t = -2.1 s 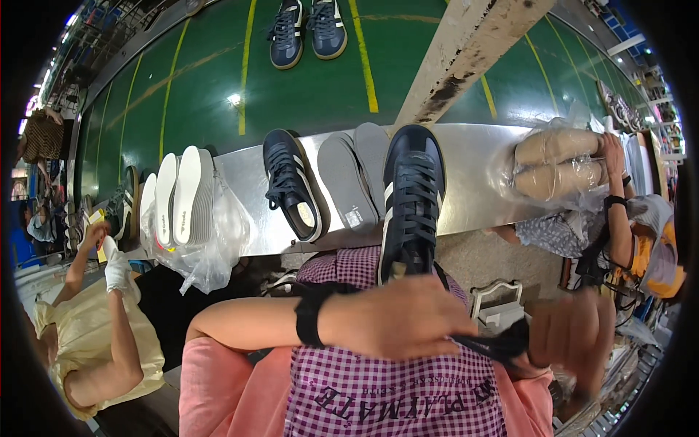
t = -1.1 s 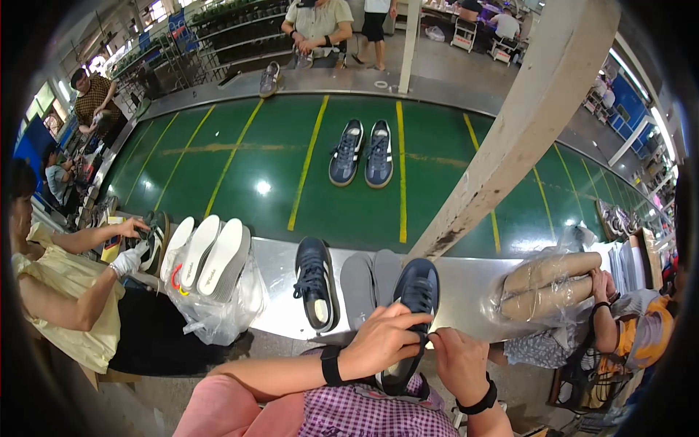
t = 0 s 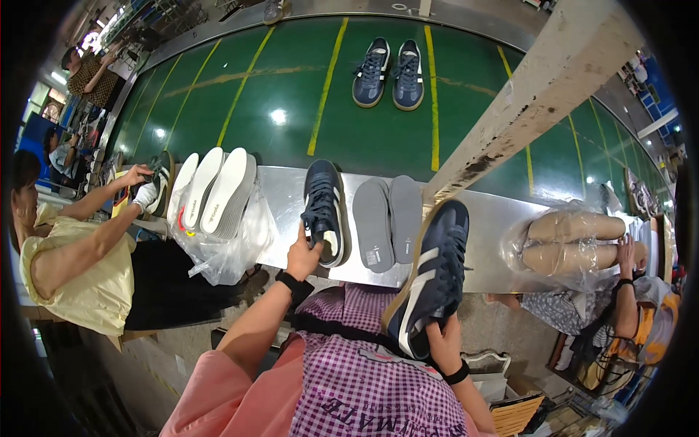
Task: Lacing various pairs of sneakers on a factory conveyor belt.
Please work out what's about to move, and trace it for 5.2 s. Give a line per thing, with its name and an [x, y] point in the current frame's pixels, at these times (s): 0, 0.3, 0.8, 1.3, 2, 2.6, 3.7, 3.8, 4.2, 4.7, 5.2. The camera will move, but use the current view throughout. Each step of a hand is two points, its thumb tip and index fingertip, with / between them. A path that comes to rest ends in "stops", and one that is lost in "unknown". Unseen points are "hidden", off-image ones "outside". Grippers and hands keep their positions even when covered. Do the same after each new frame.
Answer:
navy sneaker with white stripes: [434, 279] [480, 267] [494, 230] [515, 192] [536, 141] stops
navy sneaker with white stripes: [323, 212] [323, 249] [469, 229] [493, 207] [502, 133] stops
left hand: [321, 246]/[297, 223] [296, 274]/[300, 258] [456, 263]/[447, 233] [373, 269]/[374, 259] [324, 208]/[325, 196] [340, 222]/[323, 200] [337, 237]/[319, 213] [338, 237]/[319, 213] [338, 239]/[320, 215] [336, 227]/[317, 203] [335, 220]/[315, 198]
right hand: [430, 319]/[439, 292] [484, 299]/[497, 278] [473, 289]/[487, 262] [498, 241]/[510, 223] [633, 213]/[631, 210] [502, 163]/[535, 150] [509, 189]/[538, 181] [511, 187]/[541, 181] [500, 176]/[532, 178] [484, 156]/[526, 152] [473, 142]/[527, 151]

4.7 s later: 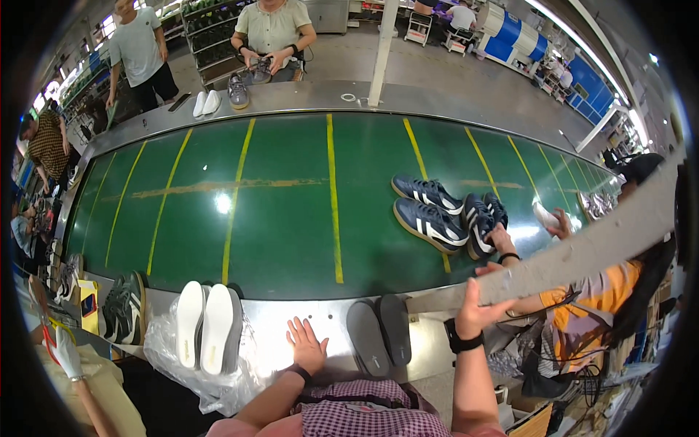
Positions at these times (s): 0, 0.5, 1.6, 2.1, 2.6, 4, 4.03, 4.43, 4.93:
left hand: [327, 341]/[304, 322] [324, 335]/[300, 316] [325, 348]/[303, 328] [324, 342]/[301, 324] [320, 336]/[296, 318] [317, 339]/[294, 319] stops
right hand: [469, 281]/[503, 269] [459, 273]/[500, 260] [473, 294]/[490, 282] [464, 291]/[494, 274] [453, 283]/[493, 271] [447, 284]/[484, 276] [445, 283]/[483, 274] [439, 286]/[481, 277] [440, 287]/[483, 279]

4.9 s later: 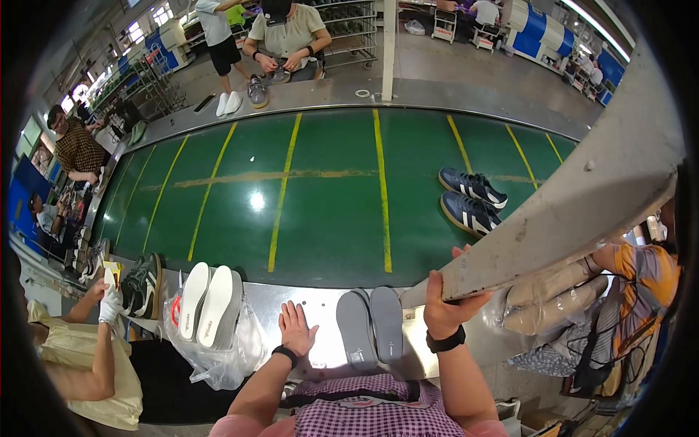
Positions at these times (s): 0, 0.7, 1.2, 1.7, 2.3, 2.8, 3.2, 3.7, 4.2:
left hand: [317, 328]/[296, 306] [318, 327]/[297, 306] [328, 320]/[307, 300] [329, 319]/[309, 300] unknown
right hand: [431, 276]/[479, 268] [437, 270]/[487, 262] [464, 246]/[510, 236] [467, 245]/[508, 235] [464, 248]/[511, 236] [432, 369]/[438, 356] [415, 368]/[424, 350] [427, 339]/[434, 321] [421, 335]/[431, 314]

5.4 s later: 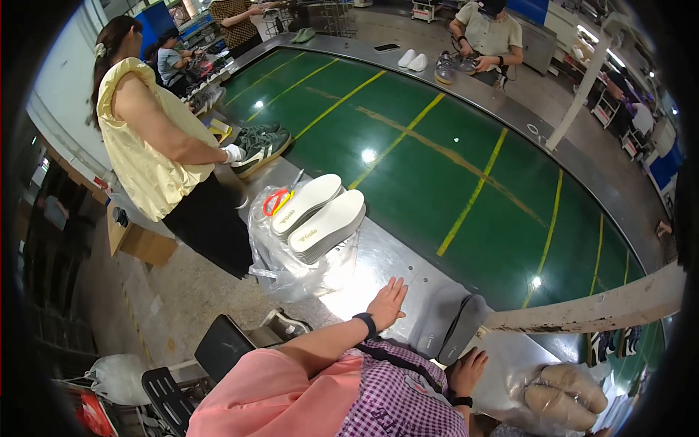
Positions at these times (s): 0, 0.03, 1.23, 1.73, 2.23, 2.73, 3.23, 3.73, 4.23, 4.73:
green sneaker with white stripes: hidden hidden hidden hidden hidden hidden [422, 166] [422, 166] [427, 158] [465, 245]
green sneaker with white stripes: hidden hidden hidden hidden hidden hidden [442, 181] [442, 181] [435, 183] [427, 266]
left hand: [403, 317]/[405, 288] [403, 316]/[404, 288] [384, 291]/[382, 269] [359, 286]/[360, 278] [364, 310]/[367, 280] [370, 312]/[376, 289] [382, 312]/[384, 301] [405, 237]/[411, 218] [405, 210]/[411, 192] [395, 273]/[403, 259]
right hand: [460, 364]/[478, 350] [459, 364]/[477, 350] [453, 393]/[464, 390] [469, 378]/[480, 372] [468, 381]/[479, 375] [464, 389]/[475, 382] [467, 378]/[478, 370] [563, 333]/[598, 337] [570, 331]/[596, 347] [528, 344]/[571, 347]

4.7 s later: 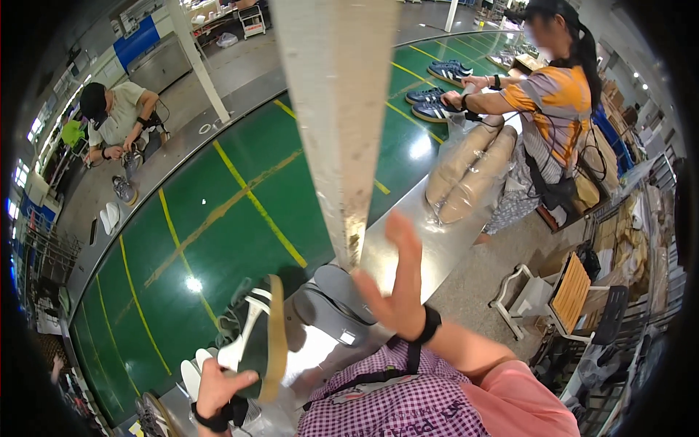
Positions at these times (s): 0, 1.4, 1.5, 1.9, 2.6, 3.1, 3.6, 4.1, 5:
green sneaker with white stripes: [234, 319] [289, 349] [290, 353] [287, 348] [385, 321] [381, 313] [383, 312] [377, 321] [368, 327]
green sneaker with white stripes: [260, 336] [409, 238] stops
left hand: [254, 376]/[247, 359] [341, 370]/[332, 360] [330, 373]/[312, 368] [290, 369]/[273, 354] [379, 356]/[355, 326] [388, 342]/[370, 309] [367, 314]/[352, 286] [360, 323]/[345, 295] [362, 310]/[358, 309]
right hand: [350, 283]/[375, 234] [376, 330]/[366, 322] [362, 343]/[354, 335] [338, 362]/[327, 338] [406, 346]/[406, 298] [401, 296]/[395, 283] [382, 296]/[382, 290] [376, 294]/[373, 287] [384, 300]/[382, 296]

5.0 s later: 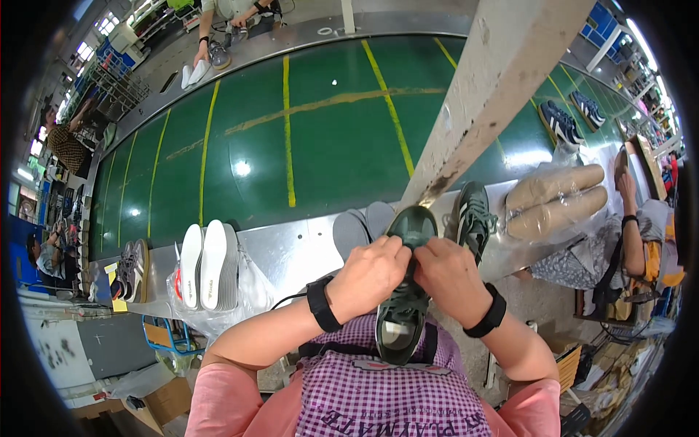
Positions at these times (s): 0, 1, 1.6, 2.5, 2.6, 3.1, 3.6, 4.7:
left hand: [398, 264]/[395, 261] [399, 276]/[398, 272] [385, 312]/[385, 297] [385, 290]/[391, 271] [380, 290]/[388, 273] [379, 298]/[382, 293] [388, 328]/[401, 311] [398, 312]/[386, 304]
right hand: [424, 267]/[425, 262] [412, 311]/[425, 294] [421, 296]/[433, 290] [425, 291]/[429, 285] [425, 291]/[430, 285] [411, 307]/[416, 301] [437, 296]/[440, 291] [428, 300]/[426, 288]

